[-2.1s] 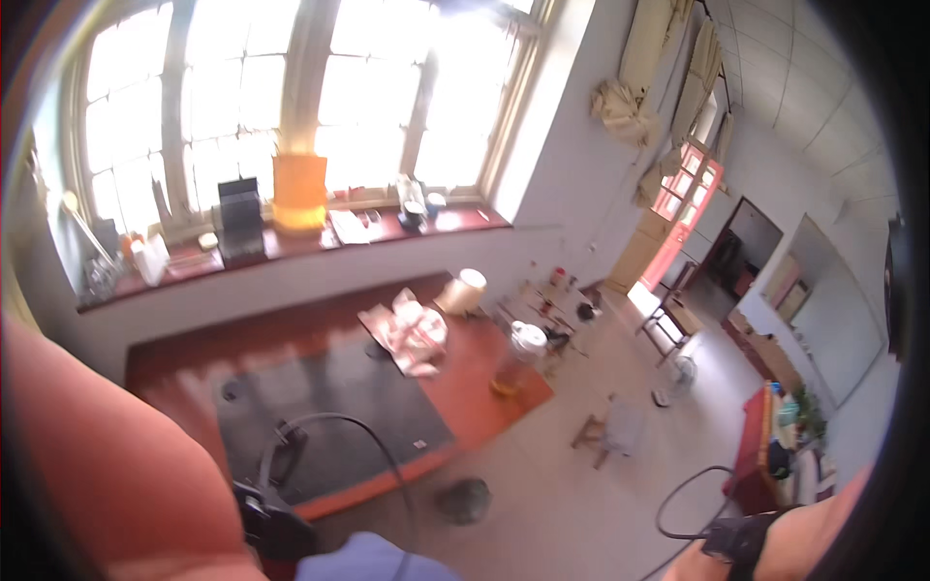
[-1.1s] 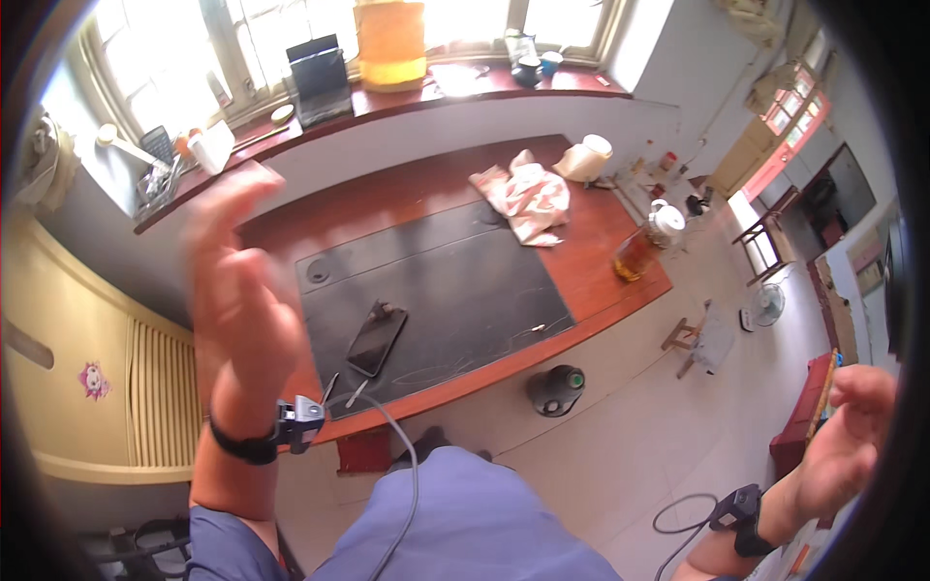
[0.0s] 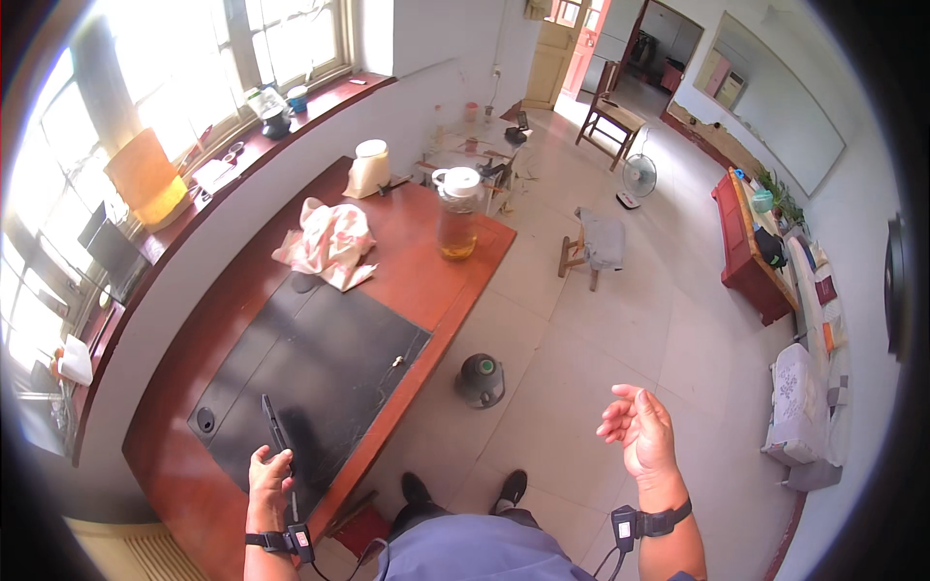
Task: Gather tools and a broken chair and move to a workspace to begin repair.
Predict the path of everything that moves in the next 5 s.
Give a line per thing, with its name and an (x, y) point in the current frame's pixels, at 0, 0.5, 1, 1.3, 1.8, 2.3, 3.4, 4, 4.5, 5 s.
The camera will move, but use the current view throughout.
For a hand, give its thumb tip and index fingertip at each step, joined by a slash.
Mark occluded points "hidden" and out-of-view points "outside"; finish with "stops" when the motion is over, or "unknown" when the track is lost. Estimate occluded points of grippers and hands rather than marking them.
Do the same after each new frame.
black smartphone: (276, 431) (579, 363) (715, 287) (715, 227) (665, 157) (576, 129) (500, 143) stops
left hand: (291, 455)/(269, 447) (573, 412)/(545, 376) (706, 326)/(687, 297) (713, 262)/(694, 240) (669, 180)/(647, 170) (583, 146)/(560, 149) (502, 160)/(483, 166) (505, 170)/(485, 173) (567, 190)/(551, 202) (562, 268)/(545, 298)
right hand: (647, 389)/(620, 391) (716, 367)/(691, 370) (726, 296)/(706, 287) (722, 233)/(707, 231) (705, 163)/(689, 169) (668, 137)/(657, 147) (610, 129)/(606, 143) (613, 122)/(608, 135) (643, 122)/(628, 131) (646, 138)/(624, 149)

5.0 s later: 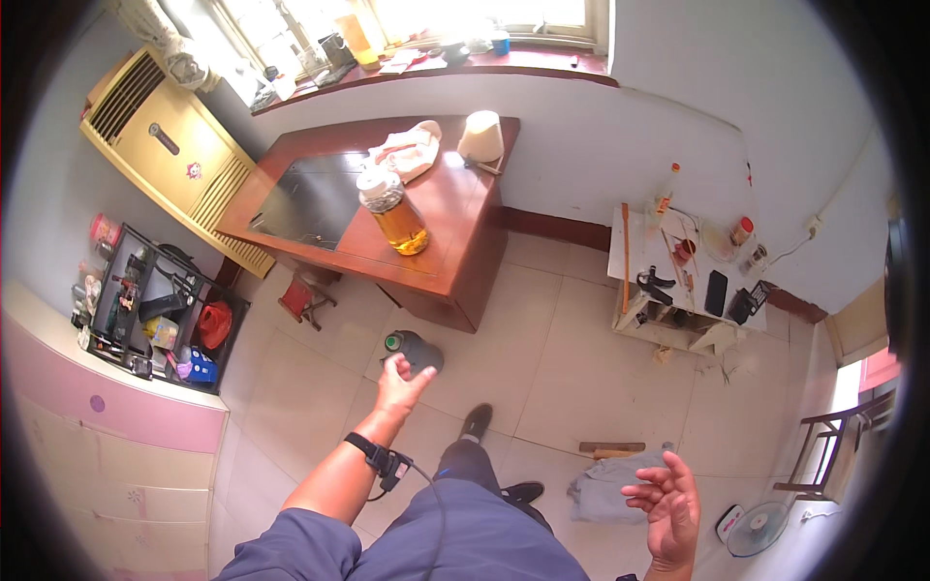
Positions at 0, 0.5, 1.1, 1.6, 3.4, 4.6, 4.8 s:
left hand: (433, 371)/(402, 356) (414, 230)/(373, 211) (413, 218)/(382, 198) (412, 220)/(380, 199) (565, 554)/(572, 533) outside outside
right hand: (689, 497)/(670, 453) (583, 408)/(583, 381) (547, 385)/(549, 371) (546, 389)/(548, 374) unknown

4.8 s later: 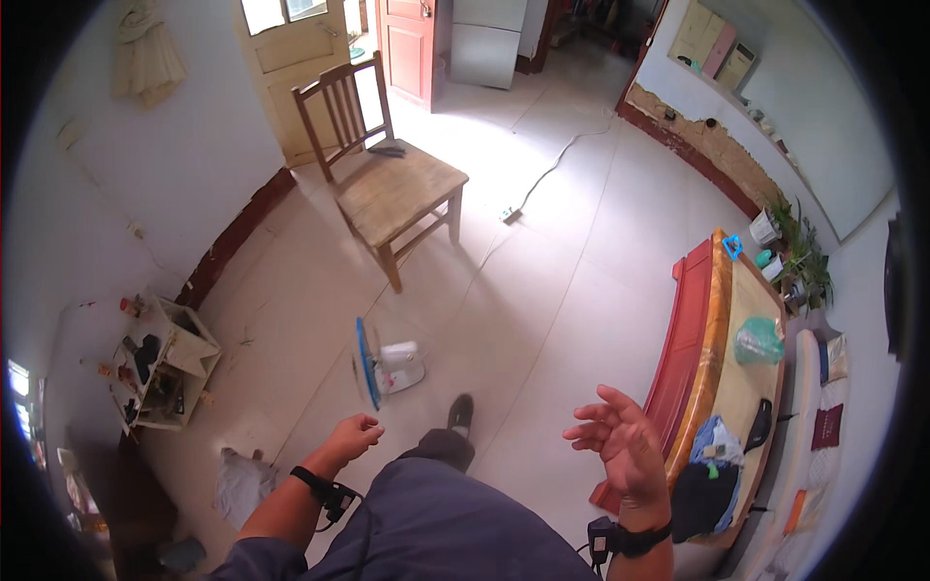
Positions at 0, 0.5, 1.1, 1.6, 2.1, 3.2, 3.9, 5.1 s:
metal pliers: (387, 151) (387, 151) (387, 151) (387, 151) (378, 153) (475, 240) (499, 229) (499, 229)
left hand: (382, 428)/(377, 425) (429, 287)/(422, 295) (404, 265)/(404, 275) (398, 166)/(390, 170) (396, 163)/(387, 162) (478, 260)/(470, 259) (490, 260)/(486, 252) (321, 94)/(308, 115)

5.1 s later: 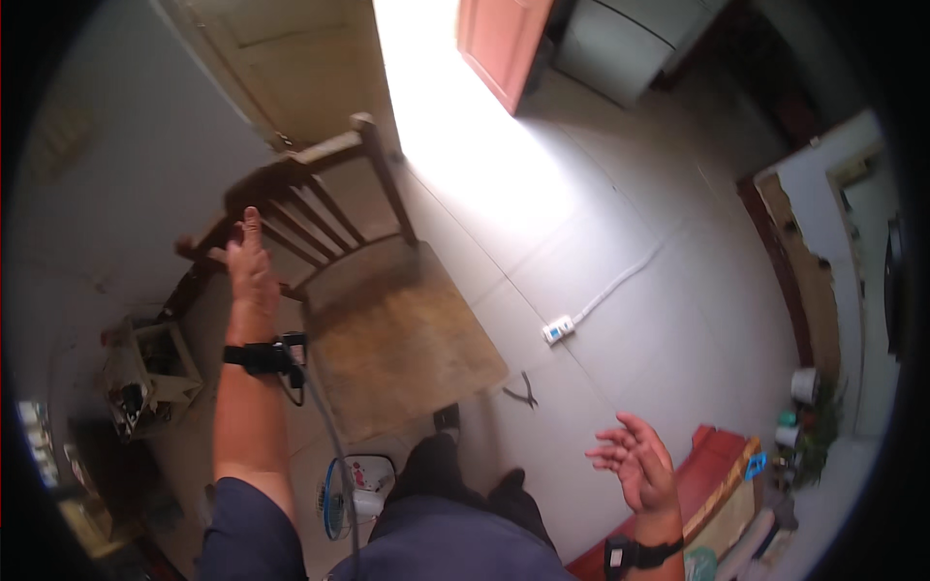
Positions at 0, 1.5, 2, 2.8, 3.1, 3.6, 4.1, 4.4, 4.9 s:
metal pliers: (523, 392) (524, 401) (598, 404) (755, 513) (733, 441) (692, 383) (710, 338) (723, 320) (741, 241)
wooden chair with slatted back: (371, 298) (371, 298) (371, 298) (371, 298) (371, 298) (368, 295) (378, 294) (385, 289) (423, 237)
left hand: (251, 214)/(249, 226) (381, 339)/(373, 319) (393, 346)/(386, 328) (652, 509)/(651, 488) (483, 458)/(485, 446) (240, 224)/(250, 232) (220, 208)/(241, 207) (222, 198)/(244, 200) (340, 86)/(360, 104)
right hand: (646, 440)/(622, 414) (518, 402)/(515, 407) (595, 407)/(591, 407) (751, 503)/(749, 496) (731, 442)/(724, 434) (682, 387)/(676, 371) (703, 340)/(693, 338) (717, 314)/(706, 315) (739, 237)/(730, 236)

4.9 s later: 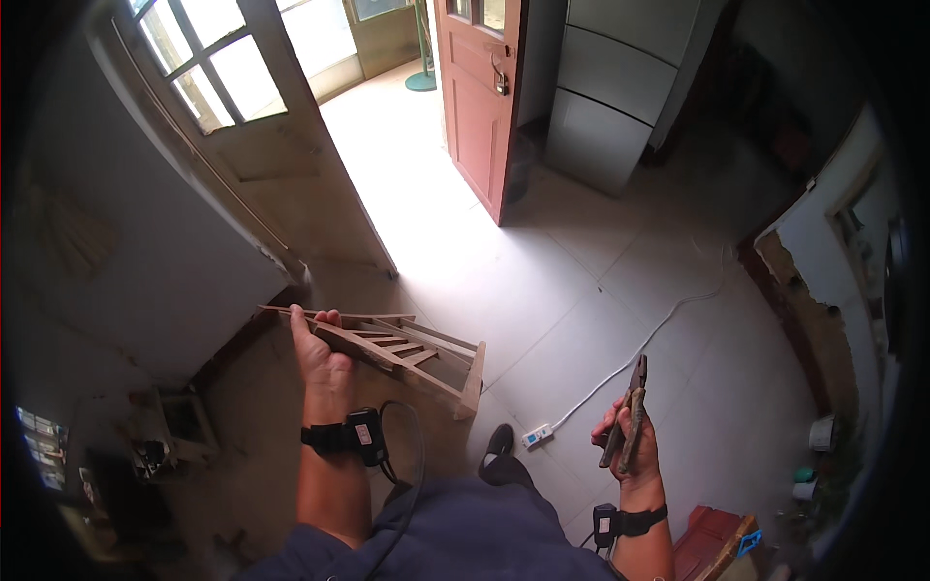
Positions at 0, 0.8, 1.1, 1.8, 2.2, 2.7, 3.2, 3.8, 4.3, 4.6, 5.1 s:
metal pliers: (629, 413) (670, 241) (638, 180) (561, 118) (514, 100) (473, 83) (446, 67) (416, 53) (416, 45) (395, 46) (369, 41)
wooden chair with slatted back: (395, 370) (455, 221) (454, 194) (431, 154) (417, 138) (394, 121) (368, 116) (339, 122) (319, 114) (304, 109) (288, 108)
left hand: (292, 307)/(310, 315) (371, 143)/(389, 149) (384, 118)/(397, 124) (357, 89)/(371, 95) (348, 82)/(361, 84) (327, 77)/(337, 81) (305, 81)/(313, 88) (288, 93)/(293, 96) (261, 94)/(266, 94) (249, 93)/(253, 95) (240, 98)/(243, 100)
right hand: (626, 409)/(619, 406) (664, 234)/(660, 236) (632, 178)/(628, 180) (557, 120)/(553, 121) (509, 101)/(506, 102) (470, 83)/(466, 87) (442, 69)/(441, 71) (413, 53)/(410, 55) (412, 45)/(411, 45) (394, 44)/(392, 46) (371, 36)/(365, 42)

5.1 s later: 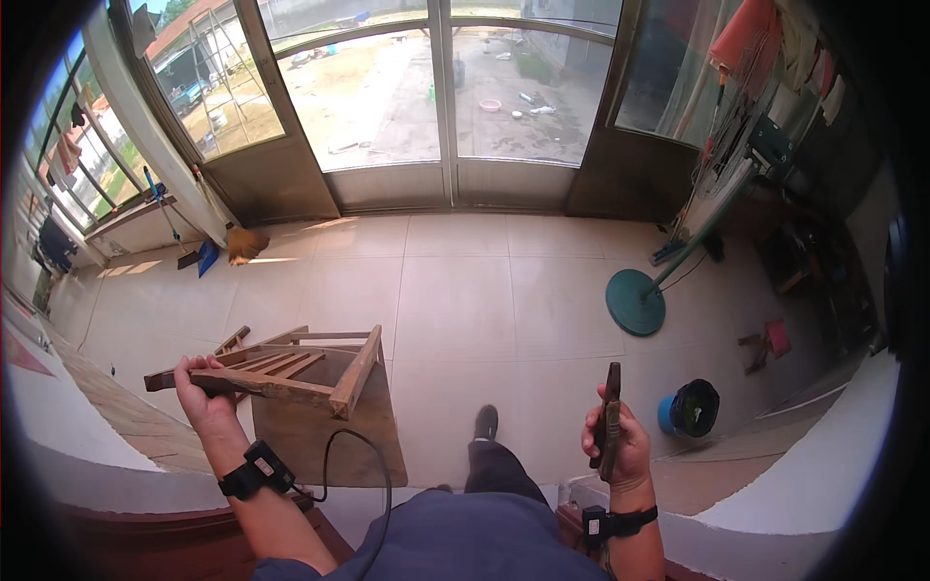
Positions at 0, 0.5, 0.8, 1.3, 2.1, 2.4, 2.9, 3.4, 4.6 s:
metal pliers: (609, 420) (597, 233) (559, 159) (524, 89) (486, 66) (493, 79) (506, 85) (509, 87) (498, 84)
wooden chair with slatted back: (312, 397) (328, 311) (349, 258) (362, 214) (365, 210) (364, 202) (372, 206) stops
left hand: (183, 356)/(191, 363) (225, 261)/(231, 269) (260, 209)/(265, 215) (297, 164)/(302, 170) (301, 155)/(308, 161) (312, 148)/(320, 154) (334, 148)/(339, 154) (345, 181)/(342, 191) (287, 176)/(287, 186)
right hand: (627, 407)/(603, 387) (600, 226)/(586, 221) (559, 156)/(551, 150) (518, 87)/(515, 86) (481, 70)/(479, 69) (487, 80)/(486, 80) (500, 86)/(498, 85) (503, 88)/(502, 87) (493, 81)/(491, 84)

